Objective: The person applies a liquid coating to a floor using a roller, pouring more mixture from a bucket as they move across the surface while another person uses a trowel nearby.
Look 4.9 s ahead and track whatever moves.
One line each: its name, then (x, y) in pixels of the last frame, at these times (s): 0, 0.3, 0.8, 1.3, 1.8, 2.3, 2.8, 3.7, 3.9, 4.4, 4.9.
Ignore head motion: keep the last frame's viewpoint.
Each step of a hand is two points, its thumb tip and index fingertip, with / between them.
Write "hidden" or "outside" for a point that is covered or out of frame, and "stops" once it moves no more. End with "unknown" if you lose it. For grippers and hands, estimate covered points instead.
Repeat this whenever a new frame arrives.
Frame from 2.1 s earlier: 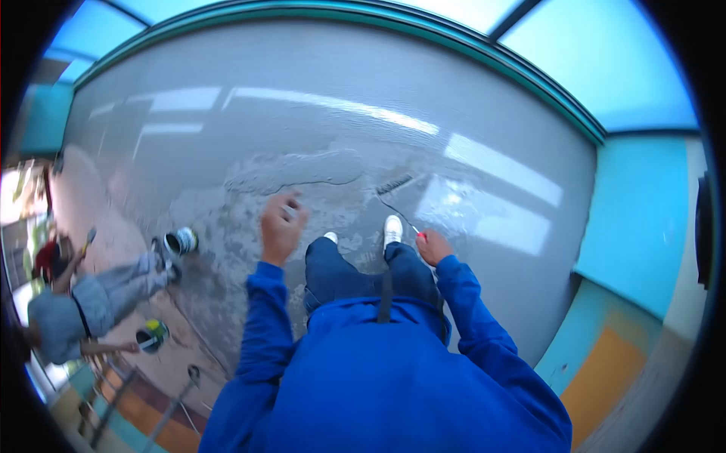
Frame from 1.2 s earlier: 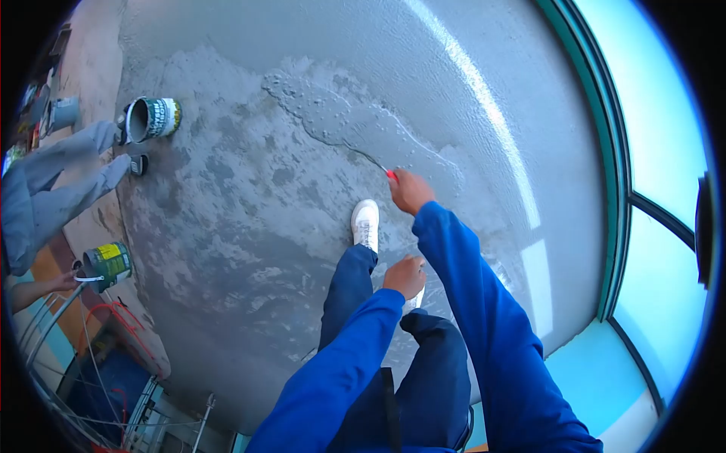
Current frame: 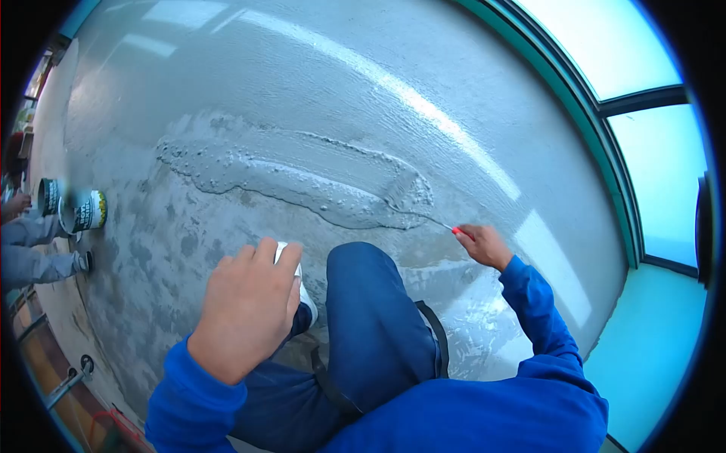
paint roller with red handle: (419, 215) (293, 156) (409, 190) (465, 228) (384, 172) (492, 256) (474, 210) (466, 206) (506, 255) (513, 244) (384, 155)
left hand: (295, 288)/(296, 256) (274, 309)/(268, 282) (293, 308)/(290, 280) (295, 313)/(293, 285) (322, 312)/(323, 280) (325, 299)/(328, 268) (304, 341)/(308, 312) (293, 325)/(297, 301) (309, 318)/(316, 295) (301, 313)/(304, 293) (274, 333)/(275, 311)
right hand: (456, 233)/(454, 229) (331, 165)/(338, 167) (450, 208)/(449, 207) (495, 250)/(493, 246) (422, 186)/(421, 183) (524, 276)/(522, 273) (508, 229)/(507, 228) (501, 223)/(500, 224) (534, 273)/(532, 272) (540, 263)/(539, 263) (427, 161)/(429, 159)

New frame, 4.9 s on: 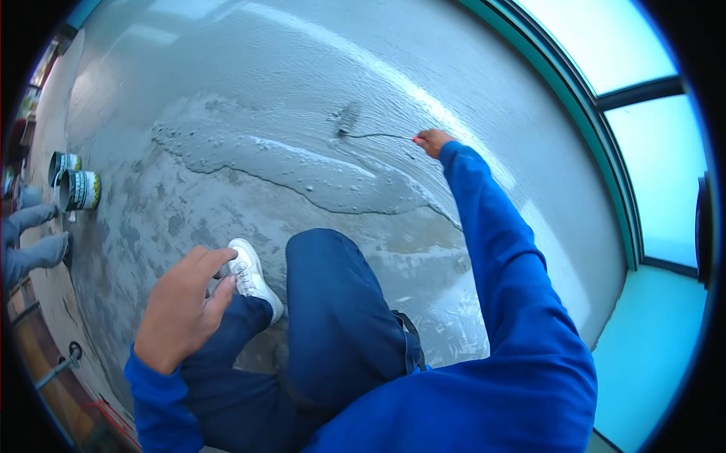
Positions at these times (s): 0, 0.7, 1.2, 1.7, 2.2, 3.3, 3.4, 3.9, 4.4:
paint roller with red handle: (372, 135) (449, 172) (522, 256) (446, 167) (298, 105) (509, 290) (506, 276) (396, 171) (396, 147)
left hand: (228, 282)/(231, 257) (250, 274)/(254, 249) (273, 270)/(281, 245) (245, 285)/(249, 260) (219, 289)/(221, 262) (292, 262)/(304, 239) (290, 262)/(302, 240) (261, 273)/(269, 250) (253, 274)/(261, 253)
right hand: (416, 141)/(418, 140) (486, 187)/(486, 188) (546, 276)/(546, 277) (484, 180)/(484, 179) (333, 106)/(341, 106) (534, 312)/(533, 312) (532, 297)/(532, 297) (437, 184)/(439, 183) (435, 160)/(438, 161)

